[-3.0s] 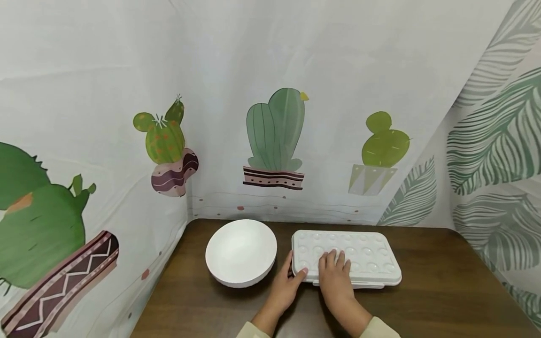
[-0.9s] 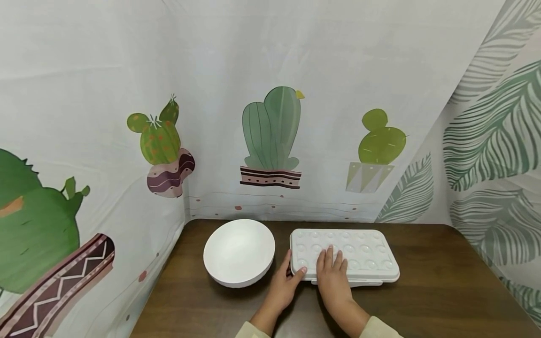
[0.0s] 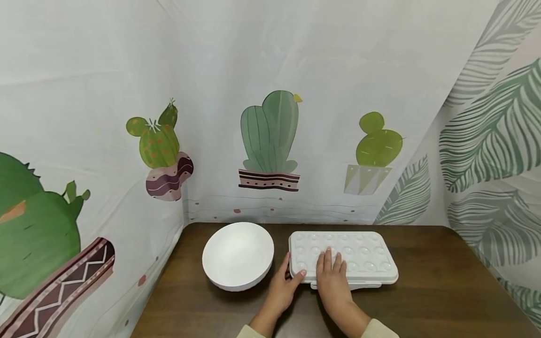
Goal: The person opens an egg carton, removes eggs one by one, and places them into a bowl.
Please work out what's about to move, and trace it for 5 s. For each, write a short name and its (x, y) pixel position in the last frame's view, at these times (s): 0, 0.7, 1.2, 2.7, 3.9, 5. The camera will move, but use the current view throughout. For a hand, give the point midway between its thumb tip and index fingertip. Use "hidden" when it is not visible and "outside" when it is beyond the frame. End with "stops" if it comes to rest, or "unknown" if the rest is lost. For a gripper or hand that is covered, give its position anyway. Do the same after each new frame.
right hand: (316, 262) (316, 263) (317, 265) (326, 270) (340, 265) (344, 265)

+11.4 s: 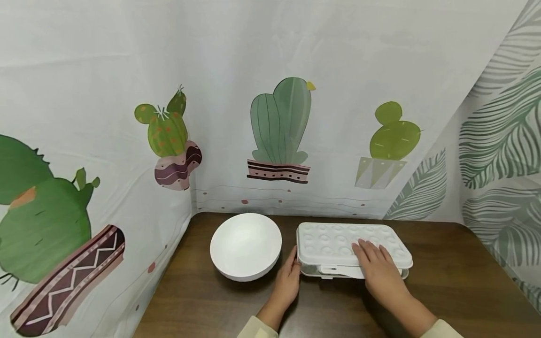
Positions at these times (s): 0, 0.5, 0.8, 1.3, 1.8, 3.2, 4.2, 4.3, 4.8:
right hand: (355, 253) (357, 249) (358, 246) (357, 237) (363, 224) (360, 203) (358, 198) (358, 197) (363, 198)

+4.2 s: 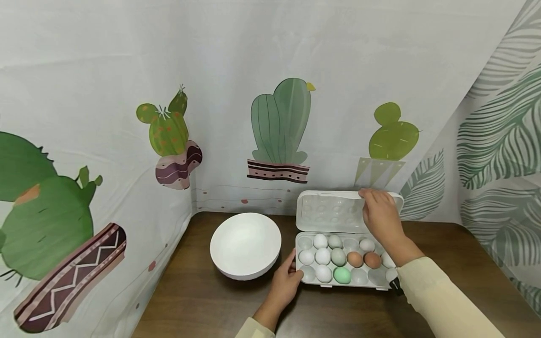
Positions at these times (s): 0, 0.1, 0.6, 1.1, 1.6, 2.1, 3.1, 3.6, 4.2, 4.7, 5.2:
right hand: (357, 197) (357, 197) (362, 198) (375, 198) (384, 199) (388, 214) (383, 228) (381, 224) (363, 233) (353, 246) (349, 256)

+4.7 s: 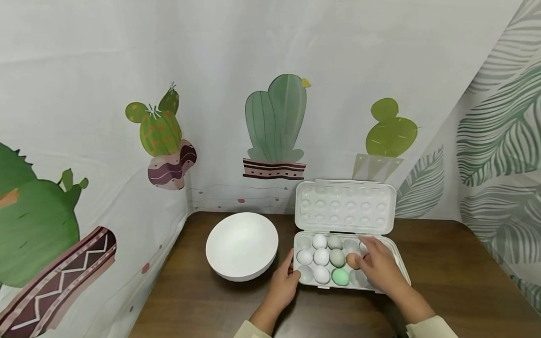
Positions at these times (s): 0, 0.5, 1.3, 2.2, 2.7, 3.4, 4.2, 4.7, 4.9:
brown egg: (353, 260) (354, 261) (354, 261) (350, 250) (344, 247) (323, 248) (314, 251) (310, 258) (312, 260)
left hand: (289, 258) (290, 260) (289, 260) (290, 257) (293, 256) (292, 252) (295, 251) stops
right hand: (351, 246) (347, 256) (348, 259) (343, 250) (338, 246) (318, 247) (307, 251) (303, 258) (304, 259)

